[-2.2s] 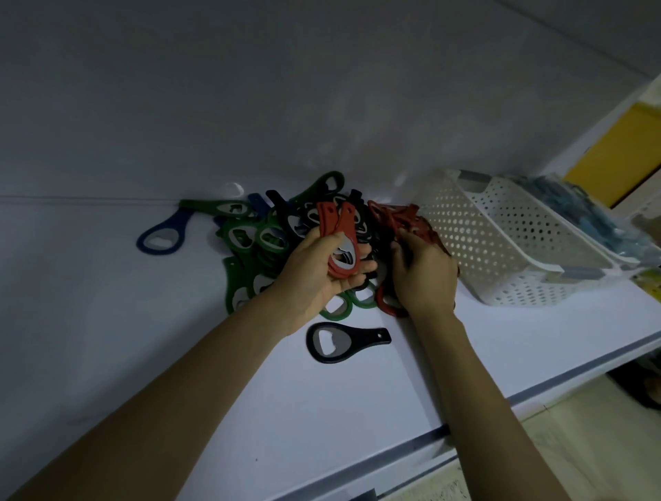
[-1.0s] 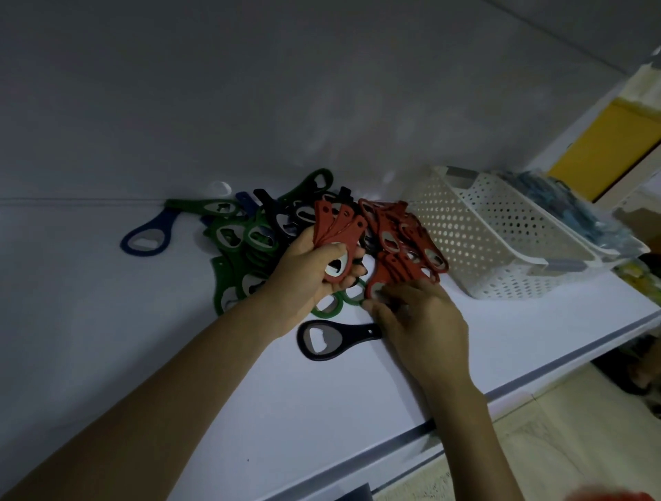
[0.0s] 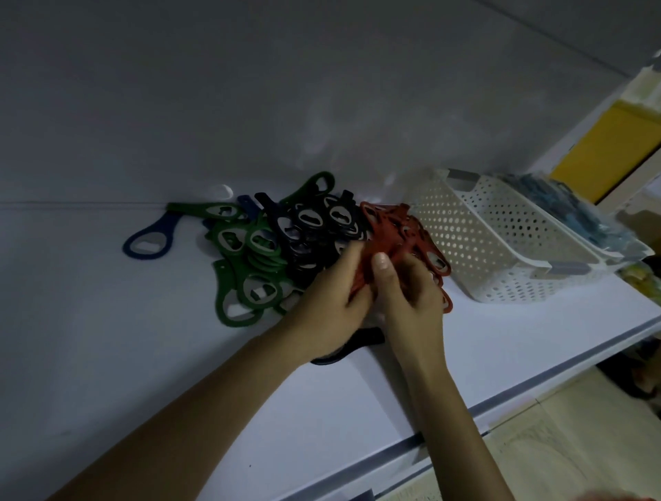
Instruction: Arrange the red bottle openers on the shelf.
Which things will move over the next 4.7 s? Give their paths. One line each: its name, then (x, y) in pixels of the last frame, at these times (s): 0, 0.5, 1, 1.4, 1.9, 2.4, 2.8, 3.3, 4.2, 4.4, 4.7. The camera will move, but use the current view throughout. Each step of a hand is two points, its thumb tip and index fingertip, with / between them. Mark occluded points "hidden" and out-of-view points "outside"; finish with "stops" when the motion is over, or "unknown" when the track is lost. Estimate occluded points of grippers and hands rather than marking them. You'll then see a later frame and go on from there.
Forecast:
stack of red bottle openers: (374, 260) (382, 281) (389, 287) (369, 265) (364, 254) (352, 240) (352, 293) (6, 289) outside outside outside
left hand: (379, 276)/(390, 246) (387, 302)/(387, 270) (395, 315)/(396, 292) (395, 282)/(378, 275) (383, 263)/(381, 265) (382, 263)/(373, 258) (363, 318)/(360, 294) outside/(78, 215) outside outside outside
right hand: (380, 256)/(373, 251) (359, 268)/(363, 246) (377, 261)/(363, 251) (421, 289)/(417, 278) (390, 280)/(413, 263) (390, 273)/(383, 262) (330, 245)/(311, 245) outside outside outside outside

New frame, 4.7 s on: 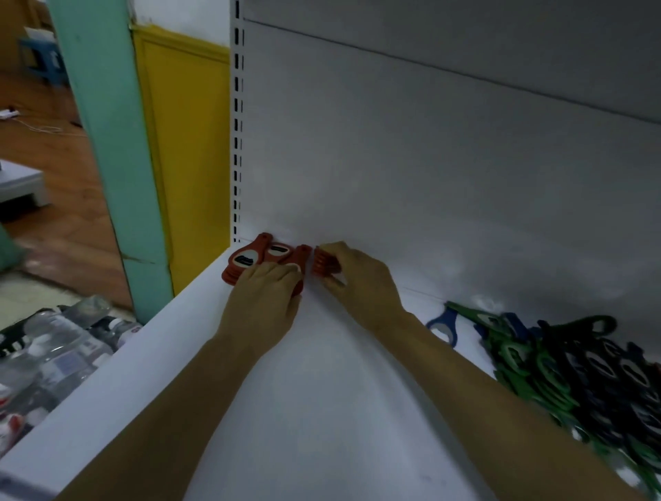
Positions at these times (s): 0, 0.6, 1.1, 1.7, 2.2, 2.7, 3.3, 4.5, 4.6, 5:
stack of red bottle openers: (324, 264) (316, 280) (313, 275) (314, 273) (326, 277) hidden hidden hidden hidden hidden
left hand: (295, 293)/(297, 277) (300, 303)/(299, 273) (303, 305)/(303, 278) (296, 304)/(298, 278) (379, 329)/(389, 287) outside outside outside outside outside
right hand: (318, 271)/(321, 251) (339, 285)/(328, 264) (324, 293)/(323, 289) (303, 297)/(325, 274) (383, 326)/(397, 288) outside outside outside outside outside

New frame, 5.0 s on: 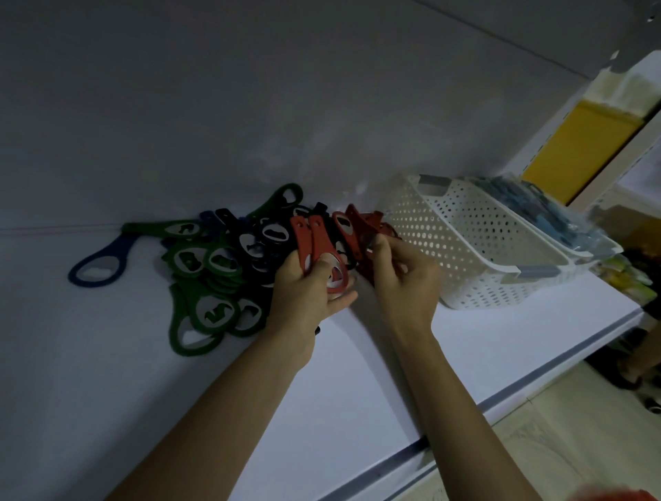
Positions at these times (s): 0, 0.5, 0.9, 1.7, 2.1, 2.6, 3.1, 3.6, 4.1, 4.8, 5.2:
stack of red bottle openers: (320, 255) (315, 259) (314, 264) (321, 266) (328, 258) (319, 259) (329, 256) (358, 271) (41, 311) outside outside
left hand: (330, 253)/(337, 240) (326, 255)/(332, 246) (325, 259)/(336, 255) (331, 241)/(337, 244) (352, 267)/(344, 248) (324, 249)/(331, 244) (362, 272)/(338, 239) (360, 293)/(358, 256) (98, 240)/(133, 228) outside outside
right hand: (384, 235)/(369, 244) (364, 255)/(359, 244) (346, 266)/(344, 254) (406, 231)/(400, 235) (382, 261)/(401, 269) (371, 262)/(376, 256) (360, 246)/(373, 260) (342, 246)/(329, 237) (50, 196)/(63, 205) outside outside

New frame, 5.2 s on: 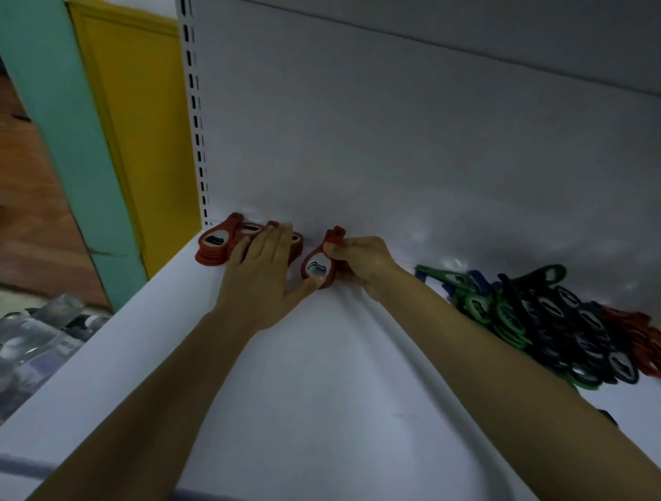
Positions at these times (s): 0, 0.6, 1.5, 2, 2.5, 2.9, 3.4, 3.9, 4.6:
stack of red bottle openers: (323, 259) (305, 255) (327, 265) hidden hidden hidden hidden hidden hidden
left hand: (321, 273)/(288, 232) (306, 274)/(289, 236) (482, 323)/(488, 276) outside (642, 345)/(619, 304) (638, 363)/(632, 323) (637, 355)/(641, 336) (620, 334)/(627, 319) (645, 332)/(635, 314)
right hand: (323, 250)/(325, 253) (301, 245)/(312, 255) (499, 295)/(487, 295) outside (592, 329)/(580, 327) (647, 355)/(640, 347) outside outside/(659, 334) (655, 321)/(636, 317)

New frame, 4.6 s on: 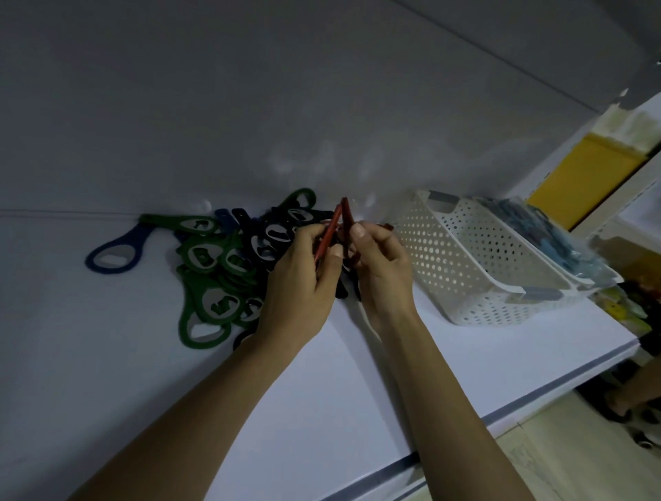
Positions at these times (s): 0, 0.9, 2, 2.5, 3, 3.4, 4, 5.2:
stack of red bottle openers: (328, 233) (318, 229) (299, 228) (316, 239) (310, 235) (281, 220) (349, 257) (365, 257)
left hand: (340, 244)/(336, 228) (326, 244)/(325, 222) (329, 225)/(321, 220) (326, 249)/(316, 219) (323, 242)/(315, 218) (292, 213)/(302, 214) (357, 271)/(346, 239) (359, 271)/(332, 208)
right hand: (352, 231)/(352, 230) (382, 266)/(381, 257) (347, 246)/(329, 238) (396, 253)/(386, 261) (384, 246)/(387, 250) (311, 249)/(311, 246) (347, 228)/(326, 219) (374, 221)/(345, 215)

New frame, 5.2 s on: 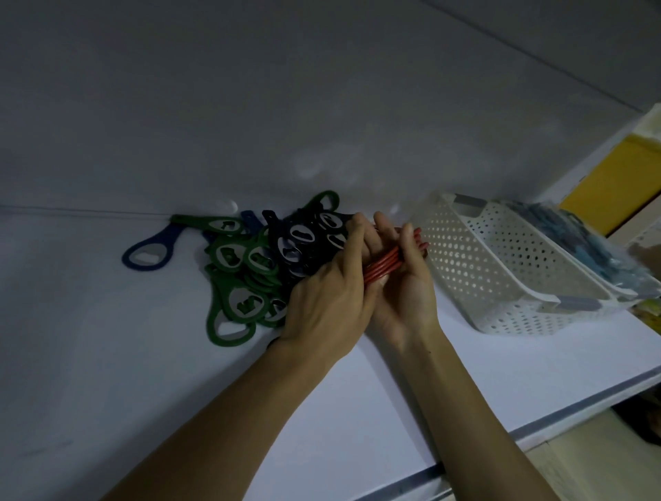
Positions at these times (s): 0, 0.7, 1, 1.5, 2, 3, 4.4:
stack of red bottle openers: (390, 260) (369, 259) (352, 239) (352, 239) (351, 239) (393, 274) outside
left hand: (383, 275)/(358, 211) (376, 269)/(377, 260) (360, 254)/(360, 251) (365, 242)/(368, 250) (364, 243)/(367, 252) (404, 288)/(389, 256) outside
right hand: (400, 224)/(370, 218) (397, 222)/(357, 221) (398, 269)/(393, 261) (399, 269)/(395, 266) (416, 255)/(429, 242) (384, 238)/(357, 232) outside

